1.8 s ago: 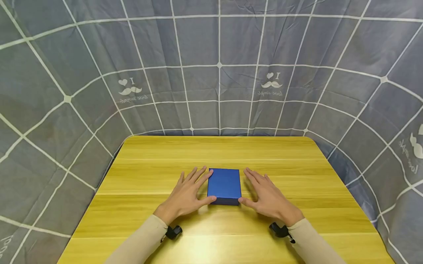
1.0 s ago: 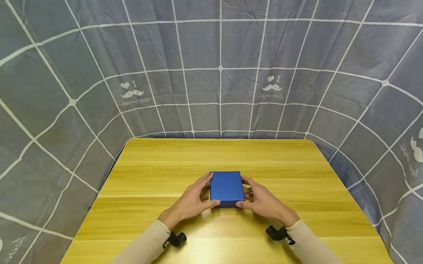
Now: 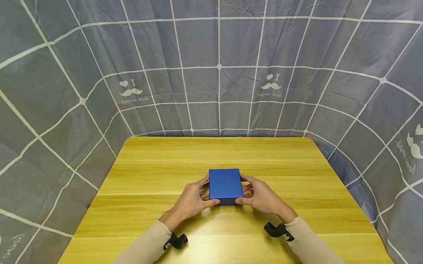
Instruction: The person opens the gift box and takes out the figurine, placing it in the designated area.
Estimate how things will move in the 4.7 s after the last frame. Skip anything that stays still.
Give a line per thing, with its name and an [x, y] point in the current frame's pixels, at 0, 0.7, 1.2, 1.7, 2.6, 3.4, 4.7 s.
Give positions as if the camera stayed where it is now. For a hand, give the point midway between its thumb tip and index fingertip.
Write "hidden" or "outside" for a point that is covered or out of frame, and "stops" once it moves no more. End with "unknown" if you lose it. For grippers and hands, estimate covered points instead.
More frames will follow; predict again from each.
blue gift box lid: [225, 184] [226, 183] [226, 182] [225, 182] [226, 181] [226, 179] [218, 171]
left hand: [213, 187] [212, 186] [212, 185] [213, 185] [213, 184] [213, 182] [204, 172]
right hand: [235, 188] [235, 187] [235, 186] [235, 186] [235, 185] [236, 183] [230, 173]

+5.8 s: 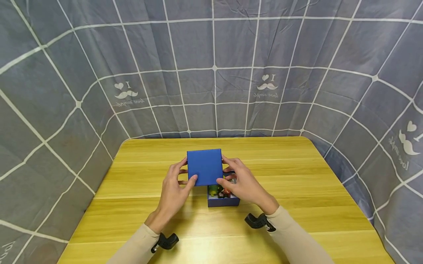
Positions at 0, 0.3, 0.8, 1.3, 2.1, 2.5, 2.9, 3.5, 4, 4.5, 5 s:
blue gift box lid: [205, 167] [202, 166] [197, 163] [195, 163] [188, 165] [184, 167] [183, 167] [181, 167] [179, 169] [179, 171] [178, 174]
left hand: [190, 167] [186, 165] [181, 162] [178, 163] [172, 165] [166, 169] [165, 172] [163, 175] [163, 177] [162, 181] [162, 183]
right hand: [217, 168] [213, 167] [209, 167] [207, 169] [201, 173] [196, 177] [194, 177] [192, 178] [190, 180] [187, 183] [185, 185]

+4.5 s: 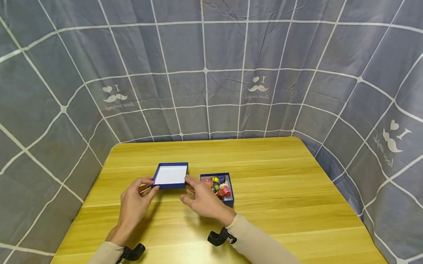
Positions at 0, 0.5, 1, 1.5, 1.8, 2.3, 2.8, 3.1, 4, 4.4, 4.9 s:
left hand: [153, 186] [154, 187] [153, 189] [154, 191] [154, 192] [157, 192] [169, 186] [181, 186] [201, 187] [205, 187] [205, 189]
right hand: [180, 187] [178, 189] [177, 189] [177, 190] [177, 191] [177, 190] [181, 182] [188, 179] [201, 173] [204, 174] [205, 180]

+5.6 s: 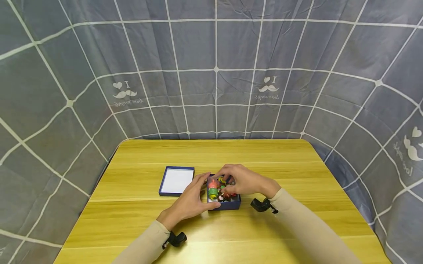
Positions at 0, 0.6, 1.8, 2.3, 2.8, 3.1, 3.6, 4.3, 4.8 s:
right hand: [215, 185] [218, 193] [222, 196] [224, 197] [225, 196] [224, 196] [223, 195] [222, 193] [222, 191]

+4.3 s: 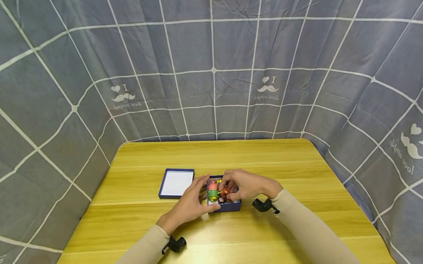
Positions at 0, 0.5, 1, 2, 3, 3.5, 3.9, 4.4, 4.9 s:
small red-brown and green figurine: [225, 191] [224, 190] [224, 187] [227, 180] [232, 174] [235, 172] [239, 170] [242, 167] [245, 164]
right hand: [222, 195] [222, 193] [221, 190] [221, 184] [231, 173] [234, 171] [237, 167] [242, 164] [243, 161]

